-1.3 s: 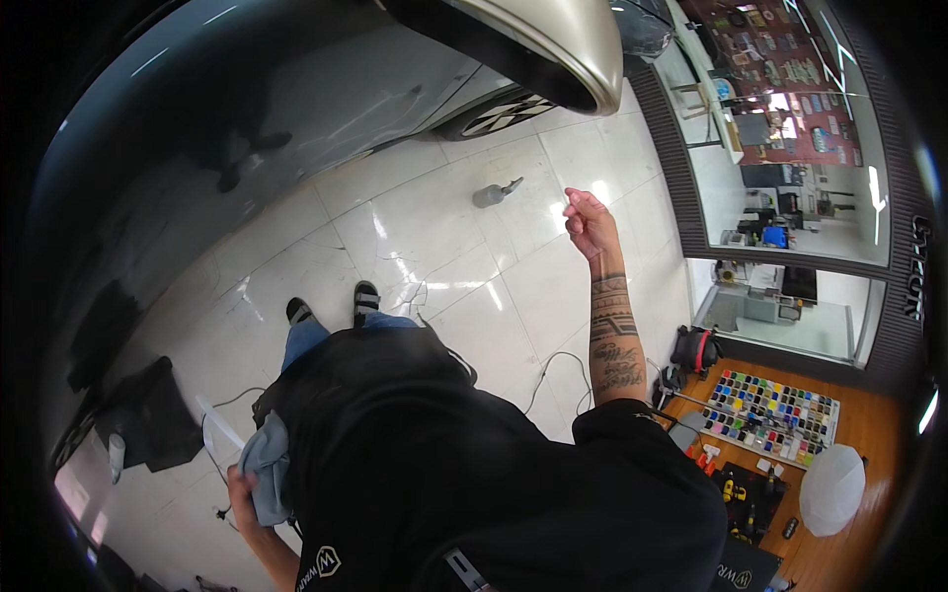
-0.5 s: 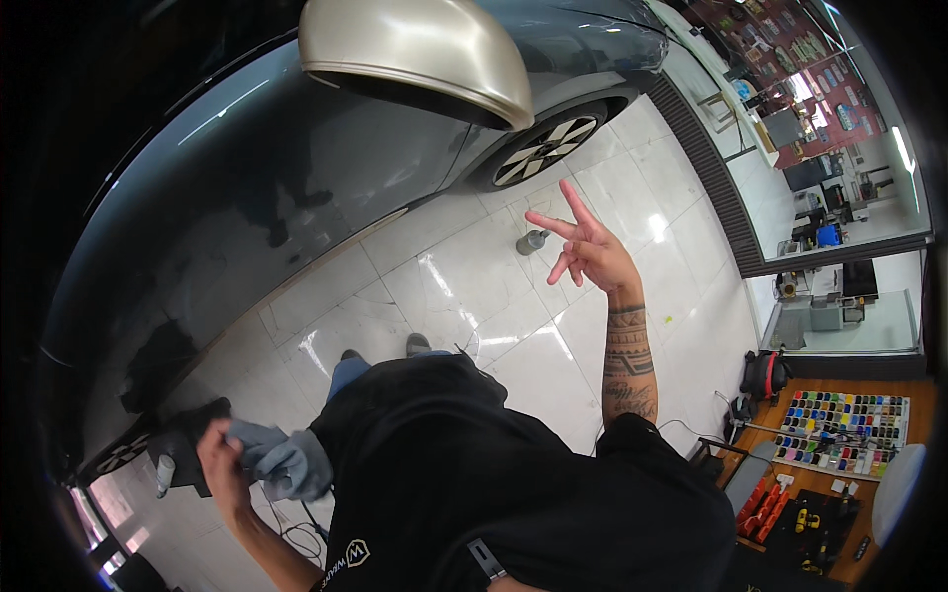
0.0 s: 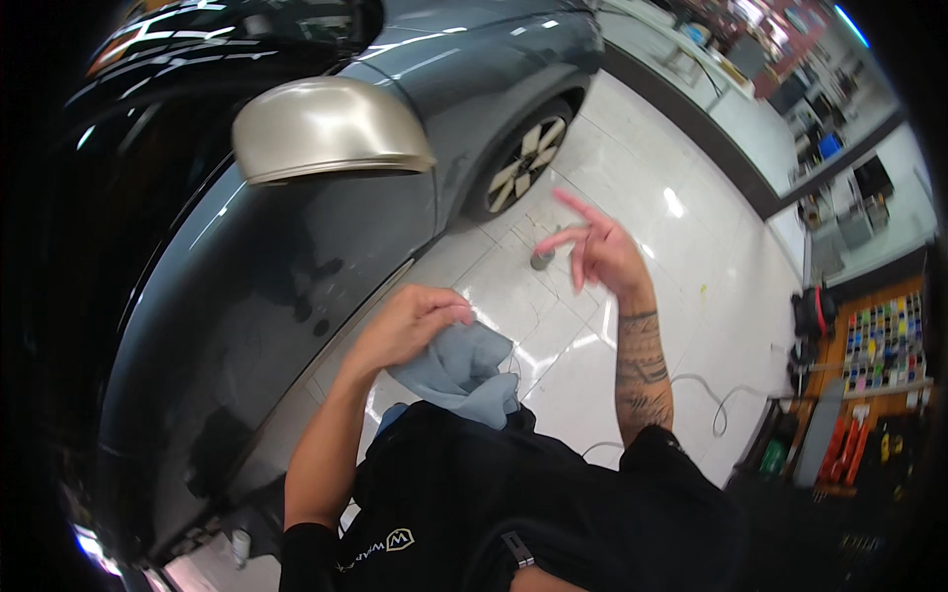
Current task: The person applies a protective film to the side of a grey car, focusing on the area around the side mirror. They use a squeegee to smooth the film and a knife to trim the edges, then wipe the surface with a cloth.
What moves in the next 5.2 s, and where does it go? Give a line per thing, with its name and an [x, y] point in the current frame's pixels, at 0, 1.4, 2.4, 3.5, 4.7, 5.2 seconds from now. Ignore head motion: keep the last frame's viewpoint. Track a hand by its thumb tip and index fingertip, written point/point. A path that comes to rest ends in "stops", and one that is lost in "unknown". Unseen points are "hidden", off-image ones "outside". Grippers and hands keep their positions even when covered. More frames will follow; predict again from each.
grey-blue microfiber cloth: [464, 370] [457, 407] [445, 312] [197, 330] [230, 210] [243, 207]
left hand: [466, 312]/[473, 309] [435, 407]/[433, 400] [437, 309]/[432, 297] [193, 335]/[194, 336] [151, 313]/[148, 305] [150, 313]/[150, 308]
right hand: [578, 254]/[559, 195] [643, 210]/[646, 178] [647, 216]/[641, 207] [232, 283]/[226, 260] [232, 169]/[226, 161] [248, 158]/[246, 152]

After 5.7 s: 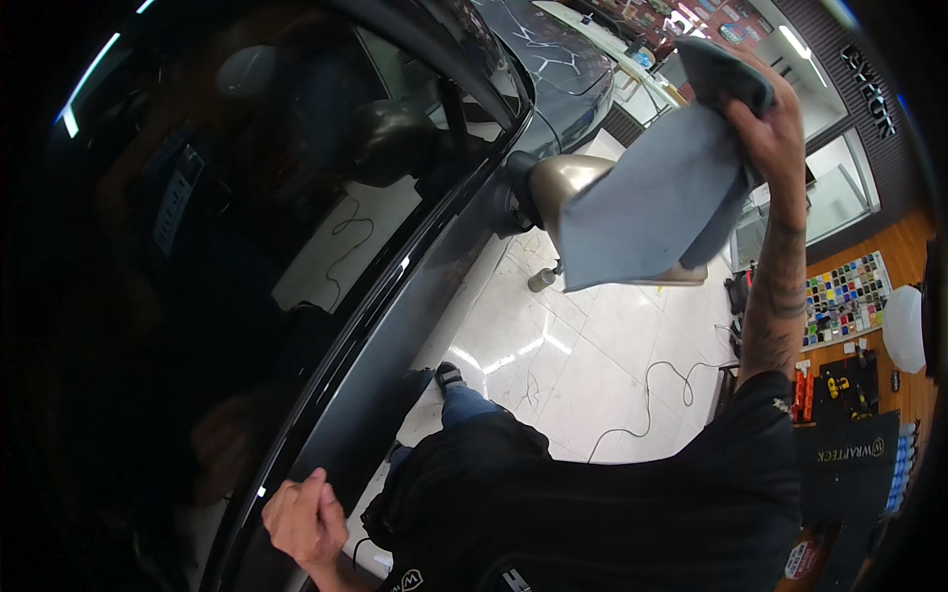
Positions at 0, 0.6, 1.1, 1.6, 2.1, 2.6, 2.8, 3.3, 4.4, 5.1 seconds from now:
grey-blue microfiber cloth: [667, 192] [598, 151] [537, 141] [500, 160] [510, 170] [542, 122] [514, 167] [506, 152] [583, 126] [484, 161]
left hand: [319, 491]/[314, 480] [290, 579]/[277, 567] [271, 567]/[260, 556] [269, 550]/[260, 537] [276, 547]/[265, 535] [276, 537]/[269, 525] [275, 538]/[270, 528] [273, 553]/[264, 541] [252, 566]/[242, 559] [287, 588]/[276, 582]
right hand: [725, 107]/[703, 69] [591, 128]/[567, 130] [556, 132]/[524, 135] [531, 144]/[489, 143] [530, 158]/[492, 163] [550, 128]/[515, 115] [541, 161]/[499, 149] [542, 157]/[513, 138] [587, 91]/[565, 79] [517, 143]/[497, 133]

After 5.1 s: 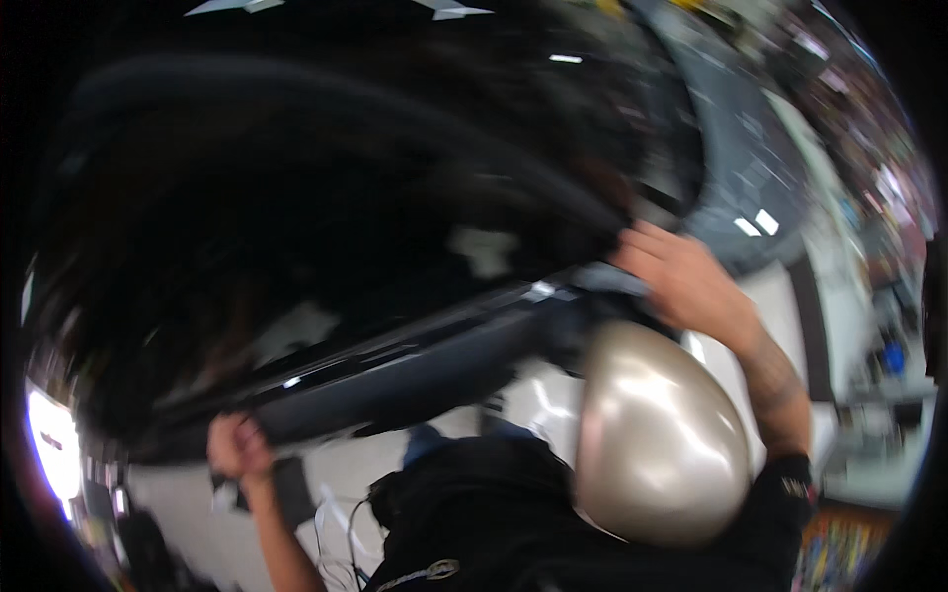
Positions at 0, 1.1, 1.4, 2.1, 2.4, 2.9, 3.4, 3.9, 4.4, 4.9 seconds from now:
grey-blue microfiber cloth: [607, 278] [369, 574] [333, 560] [369, 555] [404, 513] [450, 516] [560, 497] [597, 493] [586, 492] [472, 450]
left hand: [244, 418]/[242, 409] [338, 571]/[324, 543] [288, 519]/[297, 509] [343, 528]/[349, 527] [357, 529]/[365, 527] [442, 506]/[444, 506] [543, 487]/[533, 490] [571, 476]/[570, 460] [549, 478]/[540, 474] [445, 457]/[439, 421]
right hand: [649, 280]/[632, 261] [401, 545]/[320, 509] [426, 472]/[431, 472] [420, 497]/[413, 495] [463, 490]/[456, 485] [469, 494]/[458, 492] [574, 470]/[560, 469] [582, 471]/[568, 469] [585, 456]/[574, 453] [626, 444]/[616, 453]

